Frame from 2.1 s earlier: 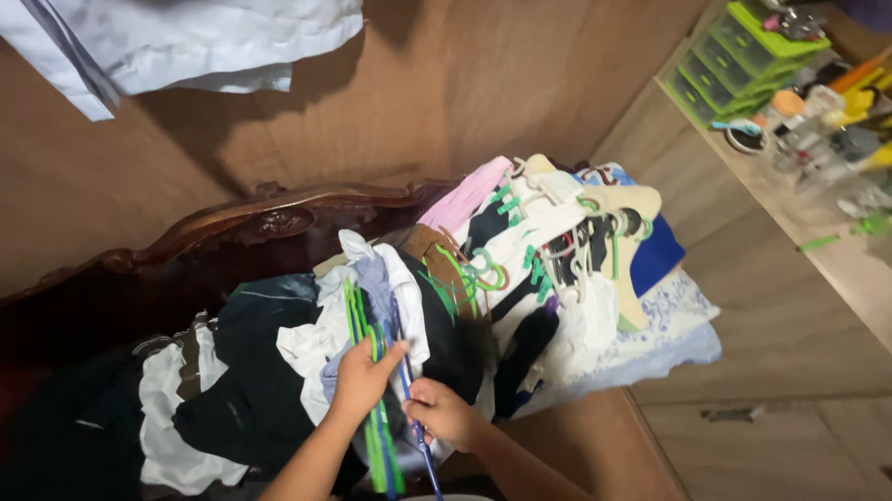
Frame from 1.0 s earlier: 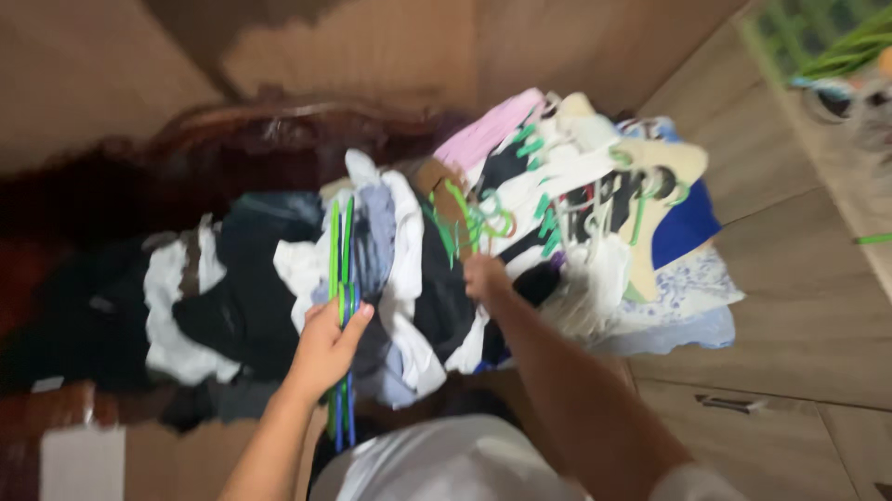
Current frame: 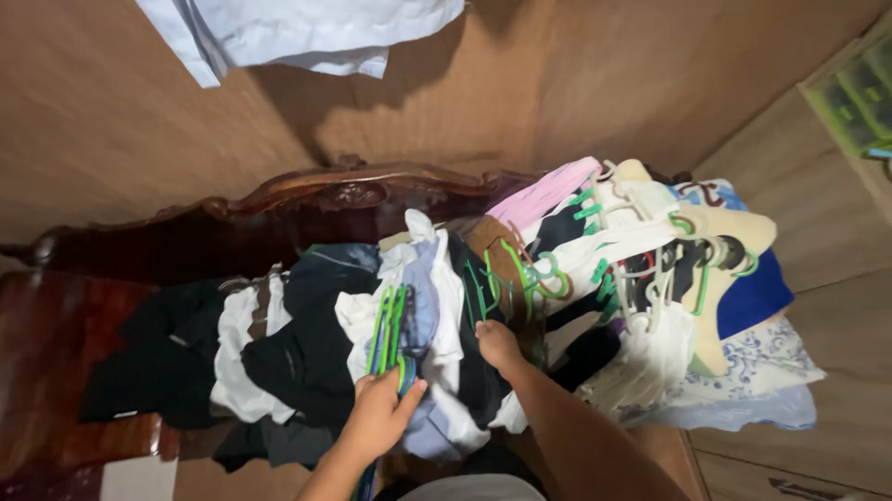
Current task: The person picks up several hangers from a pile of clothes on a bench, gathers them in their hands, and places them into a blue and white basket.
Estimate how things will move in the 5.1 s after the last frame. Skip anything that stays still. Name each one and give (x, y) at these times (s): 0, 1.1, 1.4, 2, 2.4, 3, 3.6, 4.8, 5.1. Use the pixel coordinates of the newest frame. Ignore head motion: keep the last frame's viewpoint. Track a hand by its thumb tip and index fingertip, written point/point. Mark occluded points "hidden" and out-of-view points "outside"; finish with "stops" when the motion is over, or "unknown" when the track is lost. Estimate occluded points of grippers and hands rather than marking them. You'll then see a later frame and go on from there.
bunch of green and blue hangers: (386, 369) (373, 387) (369, 397) (405, 326) (440, 334) (425, 332) (395, 340) (409, 339) (399, 340)
dark green hanger: (481, 295) (475, 294) (472, 298) (479, 337) (490, 390) (492, 452) (404, 432) hidden hidden
left hand: (424, 384)/(406, 395) (454, 396)/(439, 400) (448, 414)/(437, 414) (444, 329)/(422, 335) (471, 297)/(460, 294) (451, 284)/(461, 268) (428, 289)/(435, 305) (469, 331)/(442, 335) (460, 345)/(444, 345)
right hand: (478, 325)/(481, 335) (477, 285)/(472, 295) (474, 281)/(472, 290) (465, 327)/(467, 339) (456, 330)/(462, 344) (451, 329)/(458, 350) (420, 342)/(429, 361) (499, 323)/(502, 327) (478, 314)/(480, 323)

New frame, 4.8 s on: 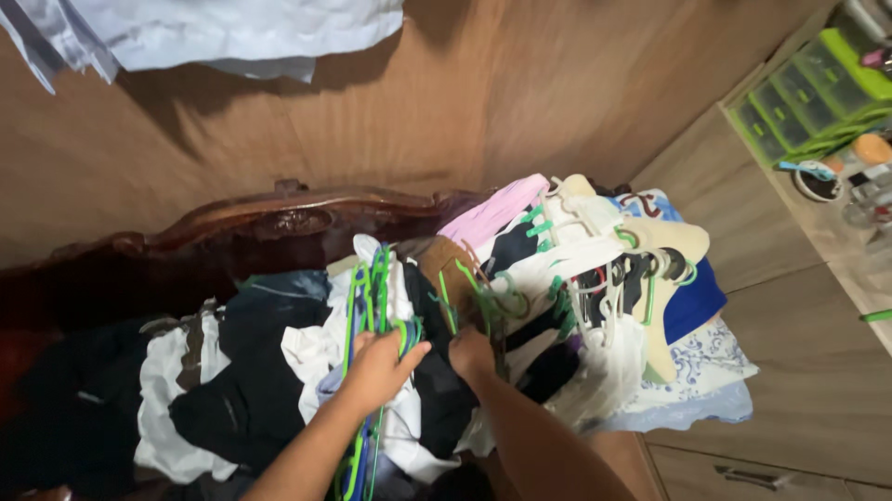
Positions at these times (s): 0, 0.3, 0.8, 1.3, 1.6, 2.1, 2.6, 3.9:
bunch of green and blue hangers: (368, 365) (358, 367) (333, 380) (331, 405) (337, 399) (255, 383) (266, 392) (344, 364)
dark green hanger: (449, 320) (438, 314) (427, 318) (453, 306) (442, 327) (470, 371) (476, 347) (389, 400)
left hand: (428, 349)/(402, 357) (421, 364)/(405, 366) (418, 376)/(409, 374) (412, 417)/(403, 413) (377, 358)/(363, 362) (263, 344)/(272, 357) (282, 347)/(281, 362) (379, 336)/(365, 340)
right hand: (458, 336)/(462, 340) (437, 330)/(440, 339) (418, 321)/(420, 324) (463, 259)/(449, 266) (445, 309)/(452, 325) (455, 367)/(453, 361) (508, 338)/(504, 337) (371, 364)/(367, 353)

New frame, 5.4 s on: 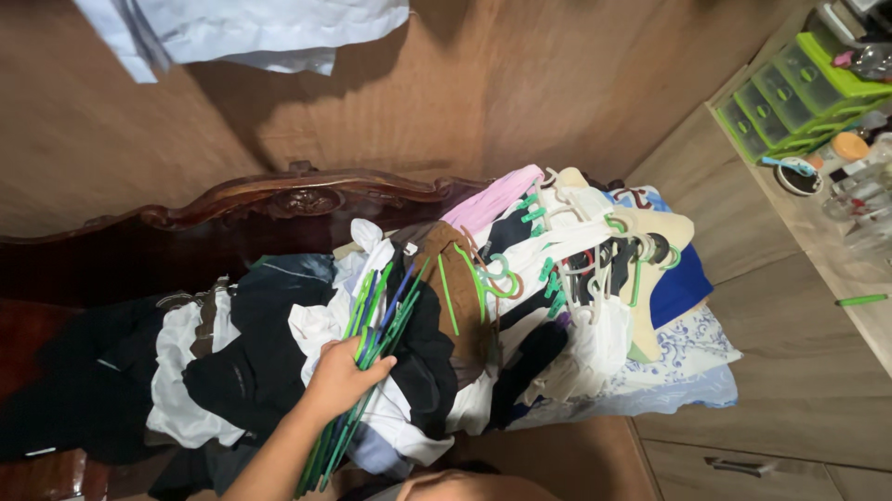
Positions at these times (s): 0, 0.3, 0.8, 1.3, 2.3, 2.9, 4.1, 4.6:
bunch of green and blue hangers: (362, 362) (360, 360) (373, 348) (391, 318) (384, 316) (373, 333) (424, 332) (422, 337)
lime green hanger: (467, 285) (467, 285) (467, 285) (461, 277) (440, 273) (469, 264) (450, 329) (444, 331)
left hand: (391, 362)/(371, 364) (385, 347)/(373, 357) (397, 341)/(387, 350) (421, 314)/(403, 323) (432, 336)/(415, 336) (432, 361)/(422, 355) (439, 316)/(440, 307) (443, 321)/(442, 323)
right hand: outside/(428, 500) (451, 425)/(449, 427) (469, 319)/(479, 310) (465, 308)/(466, 305) (427, 285)/(428, 298) (455, 257)/(455, 262) (428, 341)/(433, 316) (424, 348)/(428, 340)

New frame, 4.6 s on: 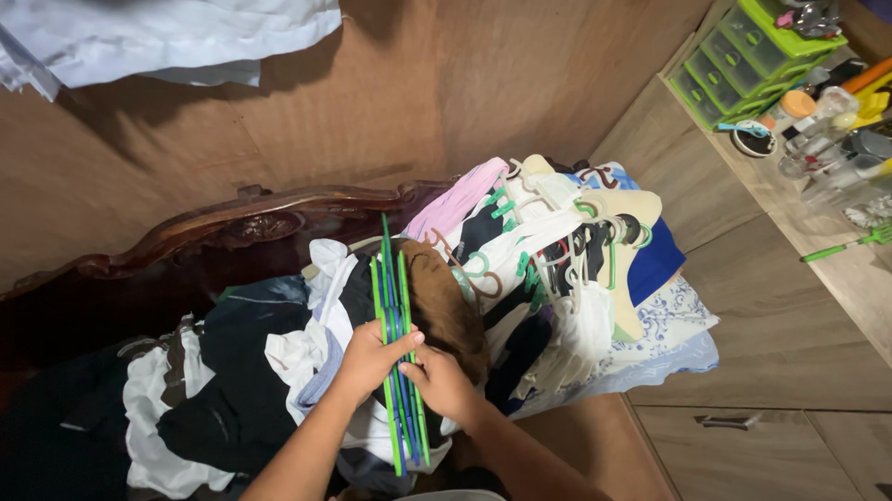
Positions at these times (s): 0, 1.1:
bunch of green and blue hangers: (399, 355) outside
left hand: (417, 336)/(418, 338) outside
right hand: (402, 366)/(406, 357) (199, 494)/(187, 473)

